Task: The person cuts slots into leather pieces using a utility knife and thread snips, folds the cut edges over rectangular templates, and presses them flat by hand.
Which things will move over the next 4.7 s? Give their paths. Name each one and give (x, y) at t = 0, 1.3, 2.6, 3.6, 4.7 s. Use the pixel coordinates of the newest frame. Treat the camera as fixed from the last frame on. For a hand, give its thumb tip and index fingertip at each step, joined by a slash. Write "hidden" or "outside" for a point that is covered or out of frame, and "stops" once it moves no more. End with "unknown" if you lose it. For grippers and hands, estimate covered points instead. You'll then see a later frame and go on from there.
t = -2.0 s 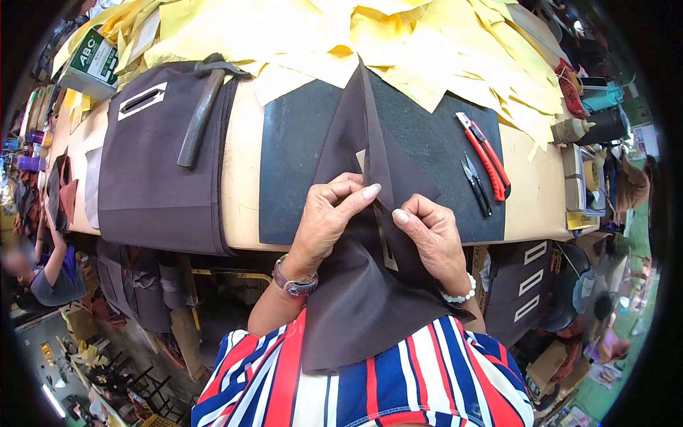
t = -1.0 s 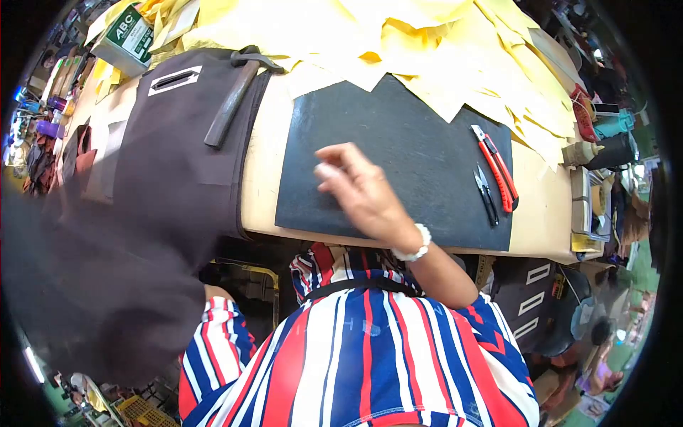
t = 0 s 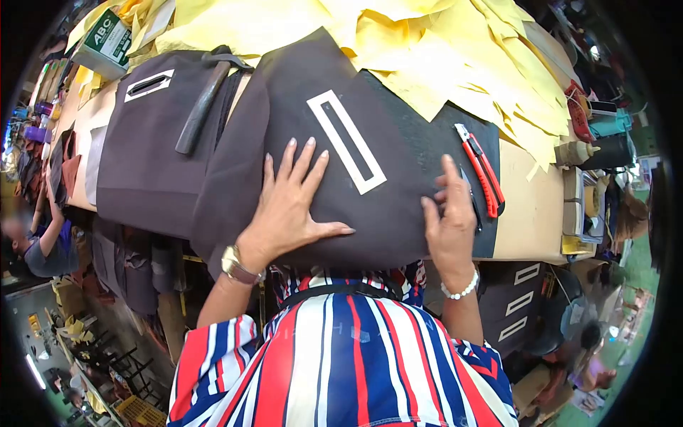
dark brown leather piece with slot templates: (315, 165) (314, 169) (314, 169) (314, 169) (324, 184)
red utility knife: (481, 171) (464, 159) (352, 136) (462, 171) (460, 173)
black thread snips: (472, 201) (472, 201) (472, 201) (472, 201) (368, 188)
left hand: (345, 230)/(321, 154) (358, 181)/(326, 123) (357, 182)/(323, 125) (266, 140)/(228, 113) (313, 129)/(311, 138)
right hand: (428, 204)/(443, 160) (460, 182)/(469, 166) (385, 155)/(360, 128) (466, 184)/(467, 176) (368, 170)/(351, 165)

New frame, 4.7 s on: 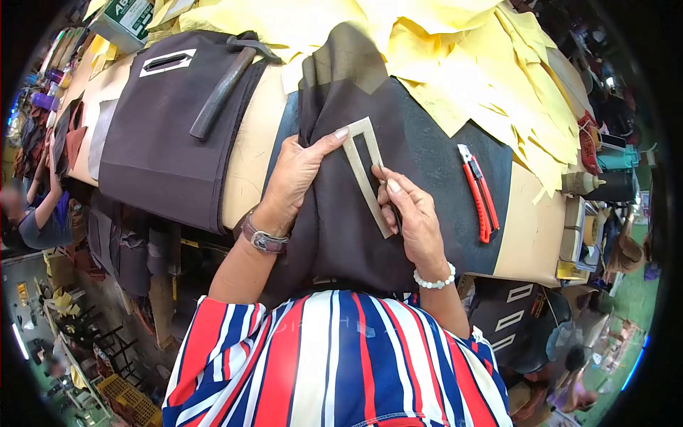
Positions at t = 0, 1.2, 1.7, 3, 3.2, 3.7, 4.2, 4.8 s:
dark brown leather piece with slot templates: (341, 187) (358, 200) (367, 188) (392, 190) (386, 201) (327, 199) (286, 170) (240, 119)
black thread snips: (390, 197) (397, 186) (395, 197) (427, 212) (443, 184) (436, 202) (452, 194) (465, 193)
left hand: (342, 132)/(335, 139) (372, 153)/(375, 148) (371, 150)/(377, 150) (403, 177)/(410, 172) (399, 173)/(408, 170) (300, 124)/(280, 100) (243, 100)/(238, 84) (294, 114)/(276, 112)
right hand: (391, 180)/(373, 172) (401, 172)/(408, 173) (408, 189)/(406, 197) (432, 194)/(421, 175) (421, 175)/(424, 167) (410, 221)/(410, 201) (430, 188)/(427, 168) (479, 176)/(458, 163)

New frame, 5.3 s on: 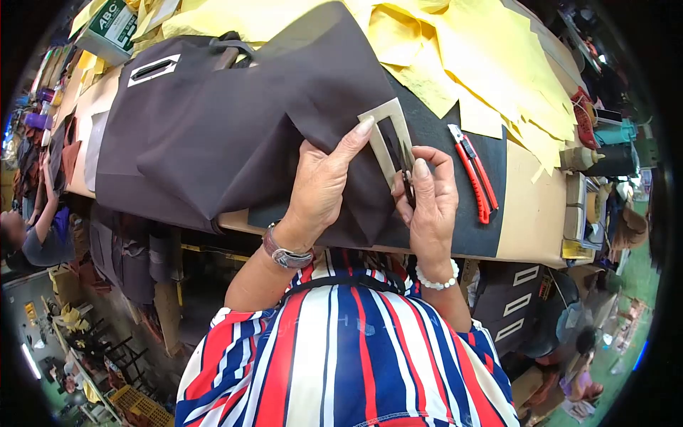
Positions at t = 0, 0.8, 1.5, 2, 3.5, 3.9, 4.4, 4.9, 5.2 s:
dark brown leather piece with slot templates: (283, 133) (292, 127) (296, 131) (294, 132) (298, 111) (279, 121) (268, 141) (270, 160) (256, 161)
black thread snips: (407, 179) (410, 168) (399, 183) (410, 175) (444, 213) stops
left hand: (364, 124)/(364, 110) (383, 131)/(384, 121) (379, 136)/(377, 127) (388, 148)/(389, 142) (379, 111)/(378, 94) (370, 144)/(371, 123) (340, 120)/(334, 95) (238, 174)/(210, 156) (349, 210)/(354, 191)
right hand: (417, 161)/(411, 151) (417, 152)/(424, 147) (415, 170)/(409, 170) (424, 157)/(425, 157) (439, 177)/(448, 153) (393, 146)/(395, 129) (389, 131)/(399, 100) (407, 194)/(395, 148) (384, 200)/(374, 159)

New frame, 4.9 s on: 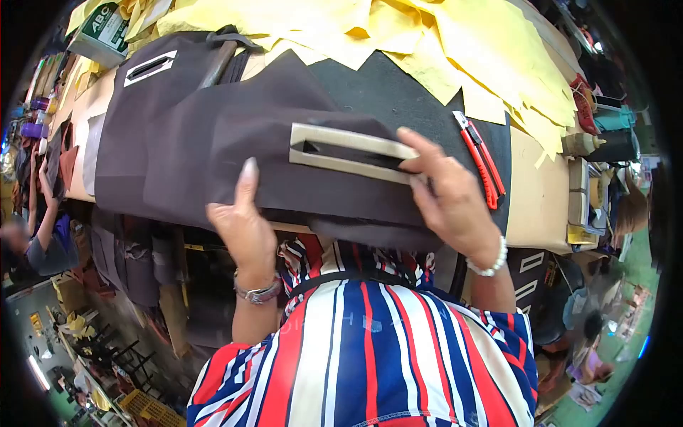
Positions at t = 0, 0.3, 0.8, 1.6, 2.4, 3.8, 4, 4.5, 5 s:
dark brown leather piece with slot templates: (277, 149) (263, 151) (266, 143) (258, 140) (248, 144) (321, 83) (324, 86) (330, 97) (335, 97)
left hand: (245, 165)/(214, 148) (361, 198)/(365, 177) (339, 181)/(342, 172) (299, 184)/(295, 176) (275, 188)/(265, 173) (343, 184)/(343, 169) (358, 169)/(349, 156) (371, 168)/(366, 156) (364, 172)/(365, 164)
right hand: (418, 180)/(406, 133) (394, 188)/(383, 146) (392, 185)/(382, 163) (364, 174)/(383, 117) (288, 181)/(272, 126) (414, 152)/(416, 129) (403, 165)/(398, 146) (403, 167)/(396, 145) (400, 152)/(402, 130)

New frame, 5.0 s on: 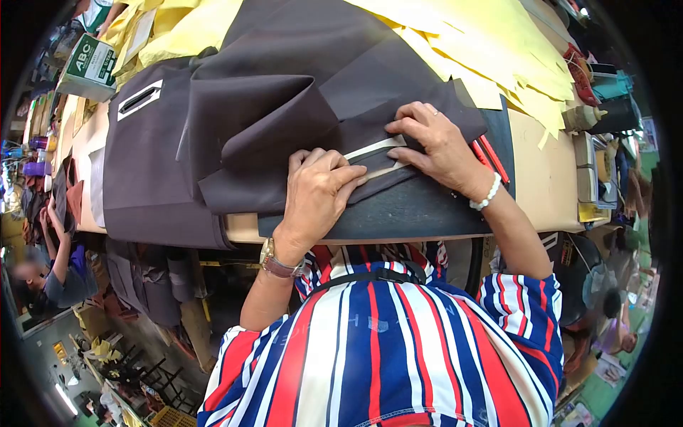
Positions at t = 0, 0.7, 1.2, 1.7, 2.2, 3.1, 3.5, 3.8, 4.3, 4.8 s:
dark brown leather piece with slot templates: (320, 107) (310, 118) (299, 121) (295, 127) (293, 127) (281, 118) (259, 122) (199, 189) (107, 329) (154, 167)
left hand: (359, 179)/(359, 171) (316, 206)/(312, 198) (306, 214)/(302, 204) (305, 214)/(302, 205) (296, 219)/(285, 209) (248, 217)/(226, 192) (190, 227)/(178, 212) (100, 329)/(96, 326) unknown
right hand: (394, 154)/(394, 131) (339, 181)/(325, 138) (337, 184)/(321, 134) (334, 183)/(316, 132) (320, 192)/(304, 139) (317, 157)/(311, 136) (280, 150)/(295, 115) (251, 286)/(242, 269) (102, 357)/(78, 336) (185, 89)/(187, 71)

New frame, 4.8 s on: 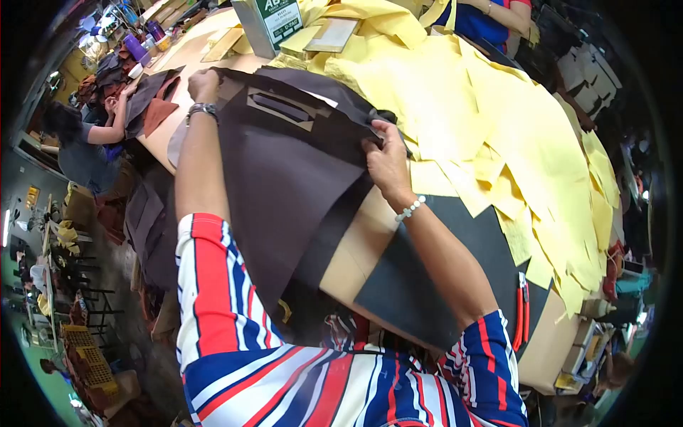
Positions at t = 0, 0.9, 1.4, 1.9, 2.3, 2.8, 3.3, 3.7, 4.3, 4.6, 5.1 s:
dark brown leather piece with slot templates: (283, 171) (298, 162) (296, 168) stops
hammer with dark handle: (382, 117) (377, 153) (373, 171) (416, 141) (356, 172) (360, 167) (360, 167) (360, 167) (360, 167) (360, 167) hidden
dark brown leather piece with slot templates: hidden hidden hidden hidden hidden outside outside outside (594, 384) (564, 317) (394, 279)
left hand: (212, 72)/(213, 72) (320, 96)/(289, 80) (349, 109)/(299, 87) (347, 111)/(301, 88) (343, 109)/(302, 87) (292, 80)/(298, 61) (447, 254)/(462, 213) (439, 261)/(452, 221) (505, 396)/(558, 328) (487, 252)/(498, 236) (396, 124)/(389, 118)
right hand: (365, 138)/(373, 123) (393, 140)/(392, 141) (376, 142)/(391, 125) (420, 123)/(423, 113) (346, 162)/(370, 137) (533, 402)/(535, 402) (484, 423)/outside outside (586, 370)/(588, 360) (554, 300)/(553, 285) (424, 209)/(437, 177)

